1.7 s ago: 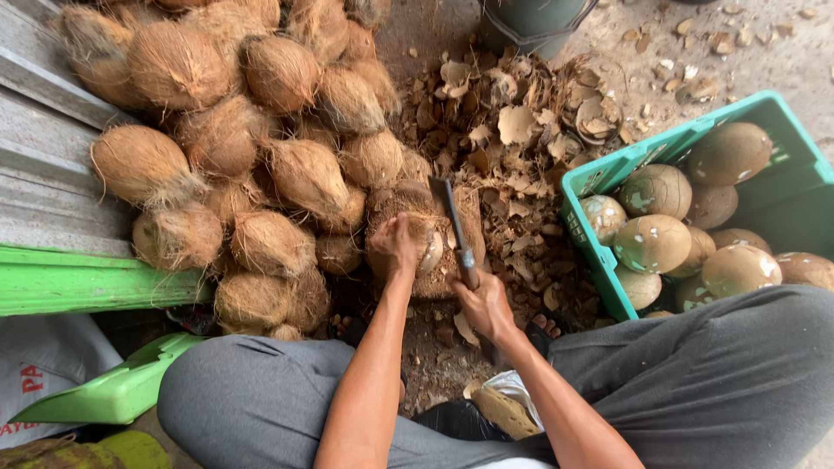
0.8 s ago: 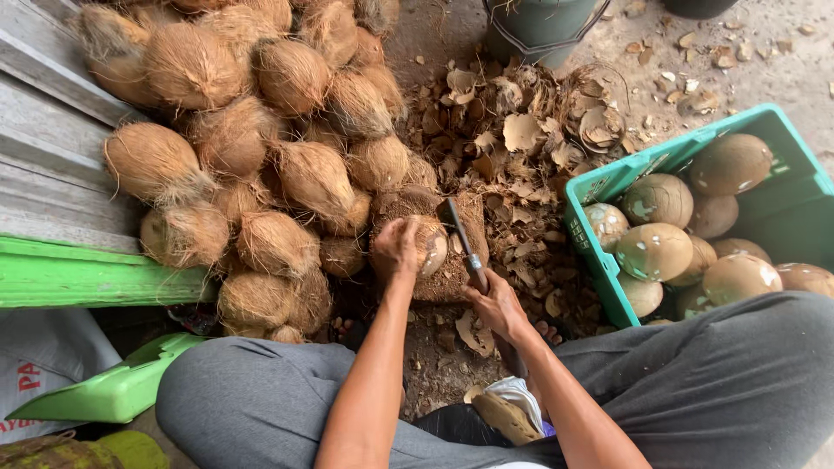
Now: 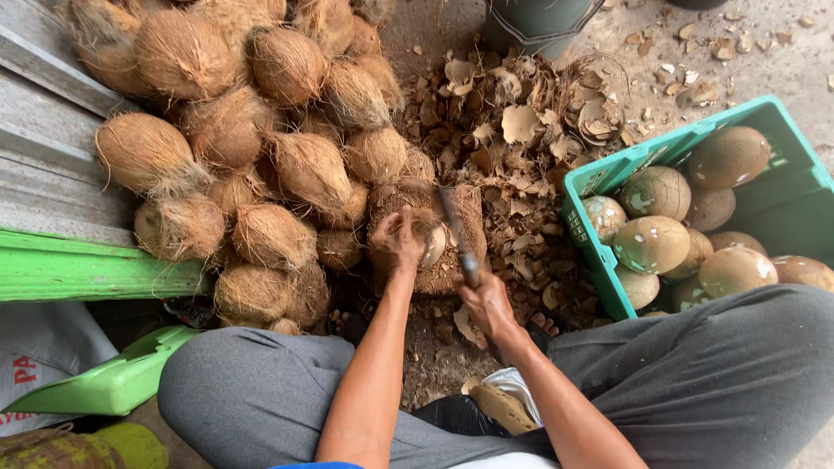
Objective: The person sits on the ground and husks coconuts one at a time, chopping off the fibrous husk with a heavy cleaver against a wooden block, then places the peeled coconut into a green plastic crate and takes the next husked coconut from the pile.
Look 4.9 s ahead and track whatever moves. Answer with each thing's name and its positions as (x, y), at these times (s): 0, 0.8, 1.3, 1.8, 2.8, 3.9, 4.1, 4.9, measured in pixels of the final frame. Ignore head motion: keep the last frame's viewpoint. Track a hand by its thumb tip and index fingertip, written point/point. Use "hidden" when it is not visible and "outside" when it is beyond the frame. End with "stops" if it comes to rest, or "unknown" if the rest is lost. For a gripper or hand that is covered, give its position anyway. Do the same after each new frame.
heavy cleaver with dark handle: (468, 262) (477, 249) (492, 250) (487, 256) (489, 241) (476, 256) stops
right hand: (458, 280)/(459, 286) (467, 273)/(469, 283) (470, 269)/(475, 286) (464, 264)/(471, 286) (474, 258)/(482, 278) (461, 269)/(473, 289) (468, 285)/(464, 290) (468, 281)/(469, 294)

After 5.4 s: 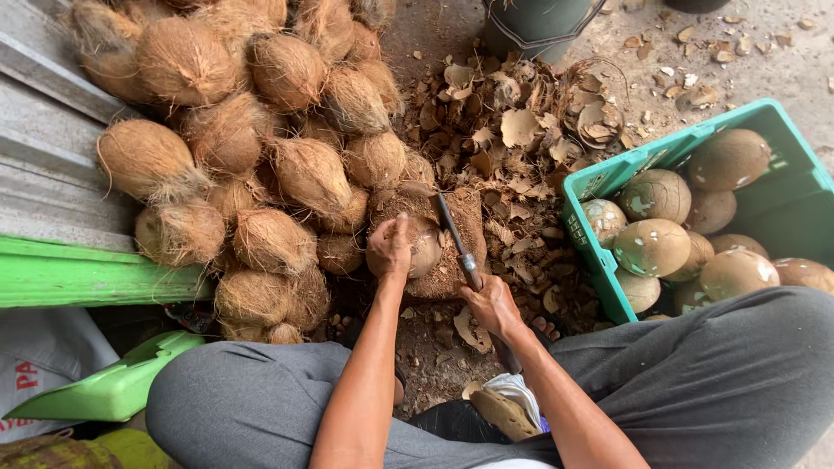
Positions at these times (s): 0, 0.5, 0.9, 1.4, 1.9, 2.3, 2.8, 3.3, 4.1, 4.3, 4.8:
heavy cleaver with dark handle: (468, 263) (477, 256) (468, 265) (482, 253) (498, 257) (476, 263) (468, 266) (469, 269) (500, 248) (468, 261) (480, 249)
right hand: (463, 288)/(465, 296) (465, 278)/(464, 288) (460, 284)/(463, 300) (469, 278)/(468, 289) (472, 261)/(479, 287) (460, 268)/(468, 292) (463, 292)/(462, 300) (458, 296)/(466, 309) (473, 258)/(478, 284) (462, 287)/(459, 288) (466, 267)/(478, 291)

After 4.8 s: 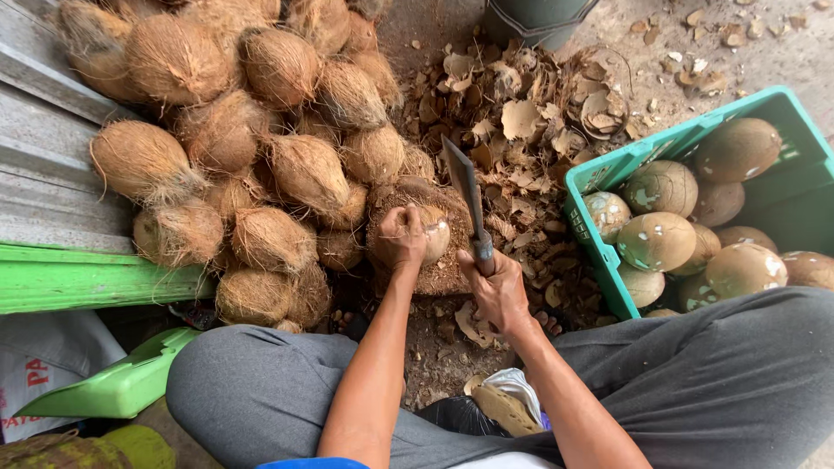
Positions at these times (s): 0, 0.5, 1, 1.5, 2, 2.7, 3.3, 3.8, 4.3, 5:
heavy cleaver with dark handle: (481, 244) (483, 248) (482, 245) (478, 245) (467, 241) (476, 253) (473, 258) (476, 257) (491, 236) (472, 258)
left hand: (410, 206)/(410, 220) (388, 210)/(393, 210) (402, 200)/(411, 213) (403, 205)/(412, 221) (411, 201)/(417, 212) (404, 206)/(414, 221) (402, 208)/(407, 223) (401, 208)/(408, 222) (412, 201)/(413, 217) (410, 206)/(406, 213)
right hand: (467, 262)/(479, 286) (472, 271)/(471, 271) (470, 271)/(464, 269) (468, 261)/(471, 275) (452, 262)/(467, 282) (467, 273)/(466, 279) (463, 260)/(474, 281) (464, 281)/(477, 293) (473, 258)/(485, 276) (461, 277)/(471, 284)

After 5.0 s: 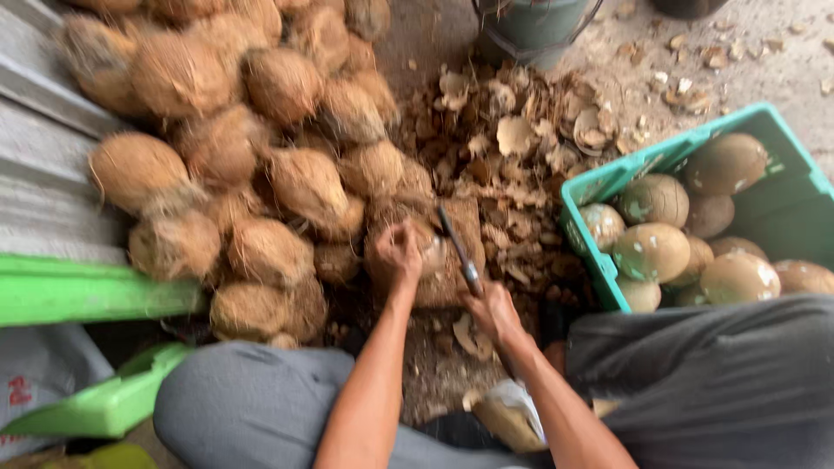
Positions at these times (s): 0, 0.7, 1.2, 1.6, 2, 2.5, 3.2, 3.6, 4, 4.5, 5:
left hand: (407, 220)/(403, 227) (395, 221)/(401, 240) (398, 219)/(405, 236) (398, 220)/(405, 232) (398, 219)/(402, 227) (398, 220)/(405, 233) (398, 224)/(399, 233) (393, 231)/(400, 240) (397, 235)/(395, 235) (417, 234)/(395, 233) (408, 229)/(391, 231)
right hand: (459, 290)/(469, 297) (455, 278)/(468, 303) (454, 290)/(462, 309) (455, 285)/(469, 307) (466, 289)/(466, 294) (455, 281)/(470, 303) (461, 287)/(466, 296) (450, 294)/(470, 308) (454, 281)/(469, 304) (459, 283)/(466, 292) (455, 294)/(450, 300)

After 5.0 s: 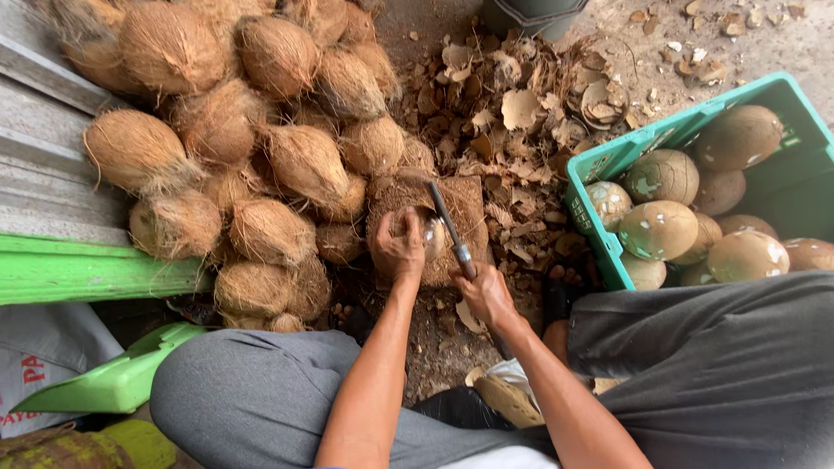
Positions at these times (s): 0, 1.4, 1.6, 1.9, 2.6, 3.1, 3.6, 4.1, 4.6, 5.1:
heavy cleaver with dark handle: (461, 253) (469, 257) (488, 236) (461, 252) (467, 256) (467, 252) (463, 243) (473, 253) (485, 243) (475, 253)
left hand: (411, 209)/(394, 213) (398, 203)/(399, 216) (394, 202)/(395, 212) (394, 204)/(399, 218) (397, 200)/(403, 214) (407, 210)/(400, 218) (410, 213)/(400, 229) (407, 200)/(409, 211) stops
right hand: (458, 275)/(453, 281) (452, 268)/(464, 290) (460, 261)/(466, 278) (447, 275)/(465, 294) (461, 276)/(457, 277) (452, 264)/(469, 286) (456, 266)/(464, 276) (467, 275)/(478, 274) (471, 262)/(476, 279) (469, 260)/(462, 269)

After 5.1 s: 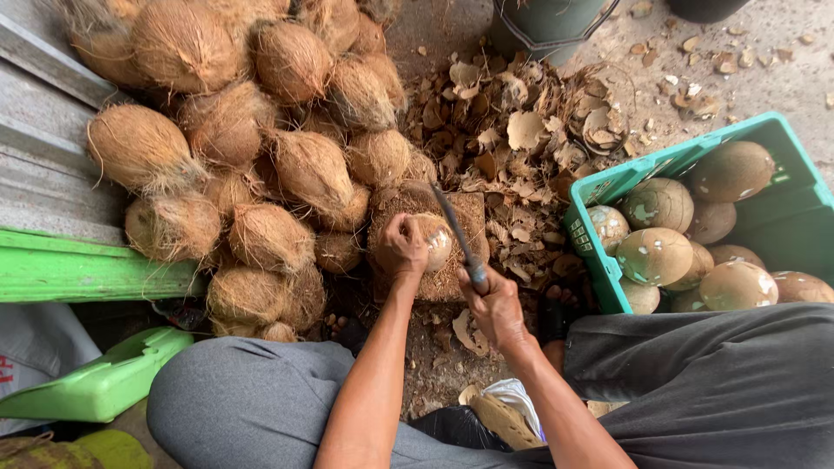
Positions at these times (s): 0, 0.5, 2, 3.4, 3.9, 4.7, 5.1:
heavy cleaver with dark handle: (474, 267) (469, 267) (472, 267) (474, 258) (493, 249) (466, 274) (468, 270)
left hand: (406, 212)/(409, 219) (405, 212)/(412, 225) (412, 209)/(415, 223) (427, 223)/(412, 219) (419, 209)/(417, 220) stops
right hand: (468, 274)/(460, 282) (459, 284)/(473, 301) (461, 283)/(471, 302) (468, 281)/(470, 278) (474, 267)/(476, 282) (459, 294)/(464, 308) (457, 282)/(460, 297)

